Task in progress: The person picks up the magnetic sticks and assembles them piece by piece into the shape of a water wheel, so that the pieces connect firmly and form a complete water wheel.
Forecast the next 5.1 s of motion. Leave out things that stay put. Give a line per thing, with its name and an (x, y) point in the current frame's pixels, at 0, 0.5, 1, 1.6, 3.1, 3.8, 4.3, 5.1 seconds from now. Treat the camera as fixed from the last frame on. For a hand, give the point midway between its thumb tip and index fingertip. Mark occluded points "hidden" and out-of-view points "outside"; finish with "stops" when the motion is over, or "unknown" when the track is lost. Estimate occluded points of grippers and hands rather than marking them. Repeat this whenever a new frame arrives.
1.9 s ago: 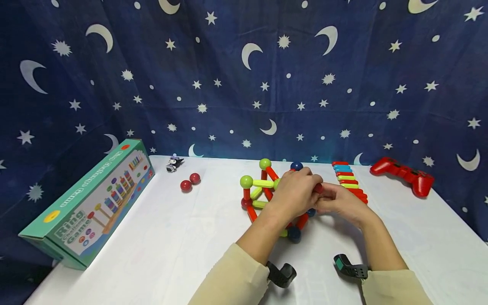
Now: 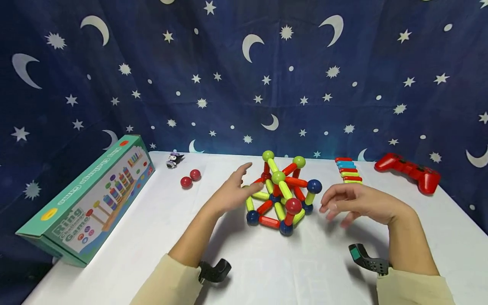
red magnetic stick: hidden hidden hidden hidden (348, 203) (266, 162) (253, 173) (255, 178)
red magnetic ball: (294, 206) (293, 206) (279, 200) (246, 175) (247, 168) stops
left hand: (258, 175) (268, 214) (271, 203) (246, 188) (248, 184) stops
right hand: (326, 210) (308, 181) (311, 186) (312, 209) (355, 207) (265, 163) (255, 180) (303, 161)

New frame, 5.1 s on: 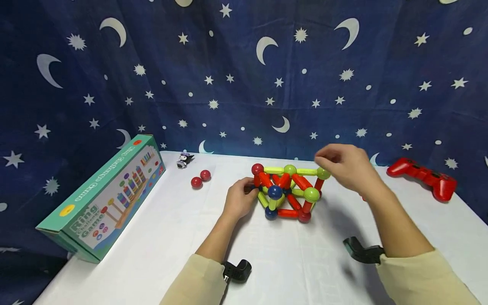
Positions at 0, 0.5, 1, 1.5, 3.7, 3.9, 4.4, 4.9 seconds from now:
red magnetic stick: (369, 198) (367, 197) (357, 191) (346, 184) (294, 194) stops
red magnetic stick: (368, 193) (368, 193) (368, 193) hidden (362, 200) (348, 191) (324, 182) (320, 183)
right hand: (316, 164) (375, 202) unknown

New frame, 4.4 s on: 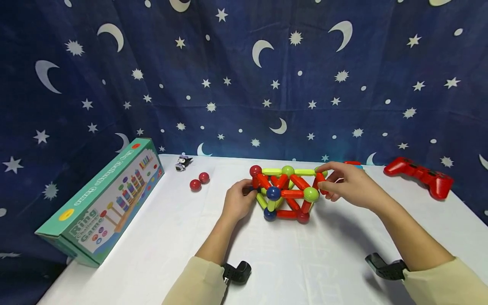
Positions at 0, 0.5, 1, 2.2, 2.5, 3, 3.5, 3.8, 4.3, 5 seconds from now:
magnetic stick-and-ball wheel structure: (287, 192) (287, 193) (288, 193) (287, 192) (288, 193) (288, 192) (287, 183) (286, 176) (285, 180) (287, 181)
red magnetic stick: (264, 181) (264, 181) (264, 181) (263, 181) (263, 181) (263, 182) (261, 183) (259, 187) (256, 194) (260, 202)
red magnetic stick: (292, 194) (292, 194) (292, 194) (292, 194) (291, 195) (292, 195) (289, 199) (286, 203) (281, 211) (285, 212)
red magnetic stick: (321, 182) (317, 183) (316, 183) (315, 182) (316, 183) (315, 183) (314, 185) (312, 188) (309, 200) (311, 205)
red magnetic ball: (255, 171) (255, 171) (255, 171) (256, 172) (256, 171) (257, 171) (255, 170) (252, 172) (249, 179) (253, 190)
left hand: (257, 187) (257, 187) (257, 187) (257, 164) (263, 166) (263, 168) (264, 163) (263, 151) (244, 148) (254, 159)
right hand: (319, 181) (317, 176) (314, 178) (322, 162) (318, 160) (311, 164) (306, 161) (307, 157) (317, 154) (317, 160)

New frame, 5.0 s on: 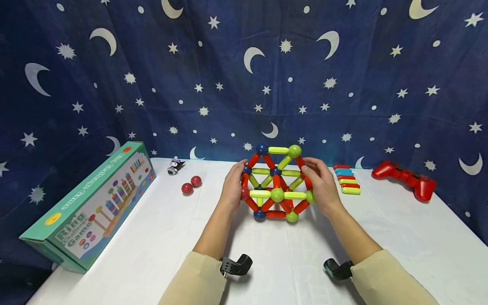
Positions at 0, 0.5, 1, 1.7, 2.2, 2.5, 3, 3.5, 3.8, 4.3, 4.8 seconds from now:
lime green magnetic stick: (351, 191) (350, 190) (349, 190) (332, 189) (276, 182) (270, 184) stops
red magnetic stick: (350, 186) (350, 186) (350, 186) (350, 186) (350, 186) (350, 186) (350, 186) (350, 186) (350, 191) (342, 192) (319, 173)
right hand: (307, 163) (329, 169) (357, 196) (332, 192) (279, 183) (271, 186) (318, 167) (356, 189) (359, 195) (345, 195) (318, 174)

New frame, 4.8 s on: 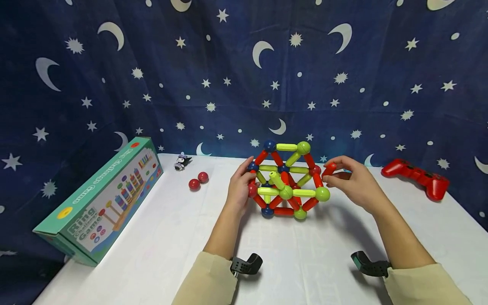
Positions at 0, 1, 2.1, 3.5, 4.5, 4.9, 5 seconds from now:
red magnetic stick: (329, 171) (299, 182) stops
lime green magnetic stick: (355, 180) (355, 180) hidden (353, 190) (319, 177) (317, 179) (317, 181)
red magnetic ball: (203, 177) (203, 177) (204, 177) (225, 161) (268, 150) (305, 162) (309, 165)
left hand: (256, 165) (256, 165) (203, 170) (228, 160) (271, 150) (309, 161) (314, 165)
right hand: (327, 172) (297, 186) (342, 176) (356, 192) (318, 176) (316, 179) (316, 180)

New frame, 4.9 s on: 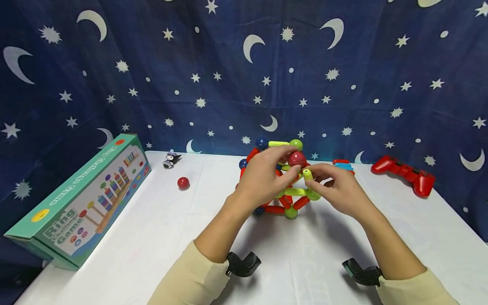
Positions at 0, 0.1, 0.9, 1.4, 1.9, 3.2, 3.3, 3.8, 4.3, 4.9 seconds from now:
red magnetic stick: (346, 173) (346, 173) (346, 173) (346, 173) (346, 173) (341, 180) (339, 173) (304, 145) (252, 168) (248, 176)
red magnetic ball: (297, 160) (301, 163) (305, 171) stops
left hand: (301, 159) (305, 163) (306, 174) (305, 176) (253, 152) (241, 168) stops
right hand: (308, 177) (307, 178) (309, 185) (308, 188) (312, 190) (345, 181) (341, 175) (303, 146) (253, 172) (247, 181)

